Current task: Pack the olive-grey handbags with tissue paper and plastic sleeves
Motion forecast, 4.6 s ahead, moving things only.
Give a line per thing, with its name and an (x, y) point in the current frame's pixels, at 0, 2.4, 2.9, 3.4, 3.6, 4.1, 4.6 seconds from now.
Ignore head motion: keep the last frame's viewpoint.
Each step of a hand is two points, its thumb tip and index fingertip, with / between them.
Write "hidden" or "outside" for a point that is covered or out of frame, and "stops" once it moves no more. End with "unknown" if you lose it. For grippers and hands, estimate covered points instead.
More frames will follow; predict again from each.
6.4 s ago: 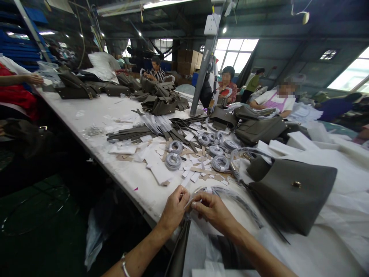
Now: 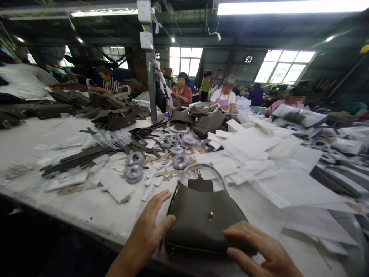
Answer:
olive-grey handbag with gold clasp: (205, 218) (200, 209) (200, 215) (206, 218) (191, 216) (206, 219) (207, 221)
white tissue paper sheet: hidden hidden (303, 240) (320, 206) (230, 200) (206, 214) (209, 215)
right hand: (231, 253)/(222, 238) (236, 209)/(225, 202) (274, 218)/(273, 225) (312, 201)/(344, 230) (221, 226)/(219, 228) (200, 265)/(196, 221) (202, 262)/(199, 223)

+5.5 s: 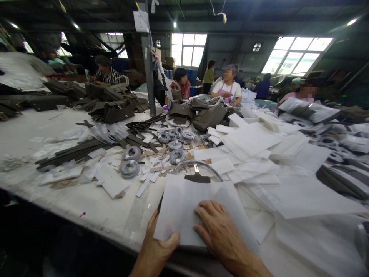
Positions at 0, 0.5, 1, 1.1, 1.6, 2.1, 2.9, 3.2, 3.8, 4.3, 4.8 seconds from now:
left hand: (172, 228)/(170, 214) (194, 227)/(207, 216) (200, 261)/(203, 217) (196, 246)/(204, 216) (193, 234)/(205, 219) (207, 259)/(211, 223) (206, 248)/(207, 222) (210, 247)/(207, 220) (209, 225)/(205, 225) (203, 225)/(206, 215) (198, 205)/(194, 192)
right hand: (197, 225)/(194, 217) (198, 229)/(190, 215) (214, 267)/(203, 217) (217, 255)/(203, 216) (218, 228)/(201, 212) (217, 253)/(208, 213) (208, 217)/(203, 219) (208, 216)/(202, 218) (204, 224)/(199, 220) (204, 198)/(197, 196) (200, 195)/(199, 195)

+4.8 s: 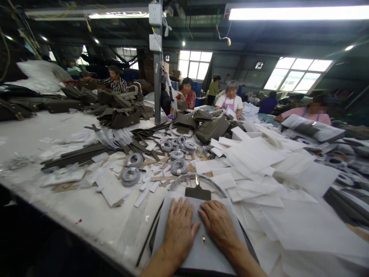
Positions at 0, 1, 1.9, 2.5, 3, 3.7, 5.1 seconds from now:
white tissue paper sheet: (199, 232) (200, 233) (202, 243) (197, 233) stops
left hand: (198, 221)/(195, 206) (190, 209)/(188, 210) (179, 207)/(187, 203) (203, 241)/(209, 250) outside/(210, 251) (204, 268)/(205, 254) (201, 258)/(204, 240)
right hand: (201, 210)/(200, 210) (203, 202)/(207, 210) (207, 204)/(208, 219) (200, 214)/(206, 221) (201, 215)/(204, 219) (205, 245)/(204, 249) (207, 254)/(203, 221)

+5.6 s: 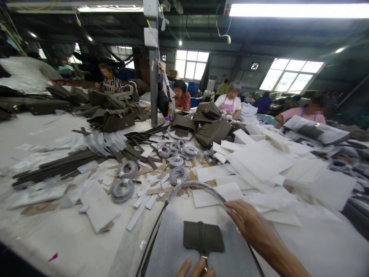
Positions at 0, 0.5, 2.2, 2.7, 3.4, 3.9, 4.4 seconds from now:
olive-grey handbag with gold clasp: (202, 254) (202, 254) (202, 254) (202, 254) (202, 254) (203, 266) (203, 261)
white rectangular foam pad: (217, 195) (223, 193) (209, 274) (204, 268) (201, 276) outside (210, 274)
right hand: (230, 214)/(222, 206) (238, 195)/(234, 189) unknown

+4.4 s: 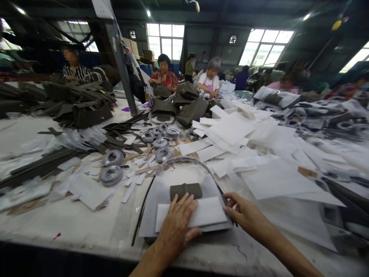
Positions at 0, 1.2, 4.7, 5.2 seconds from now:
left hand: (197, 229)/(197, 204) (199, 236)/(201, 206) unknown
right hand: (226, 207)/(221, 199) (223, 201)/(224, 200) outside unknown

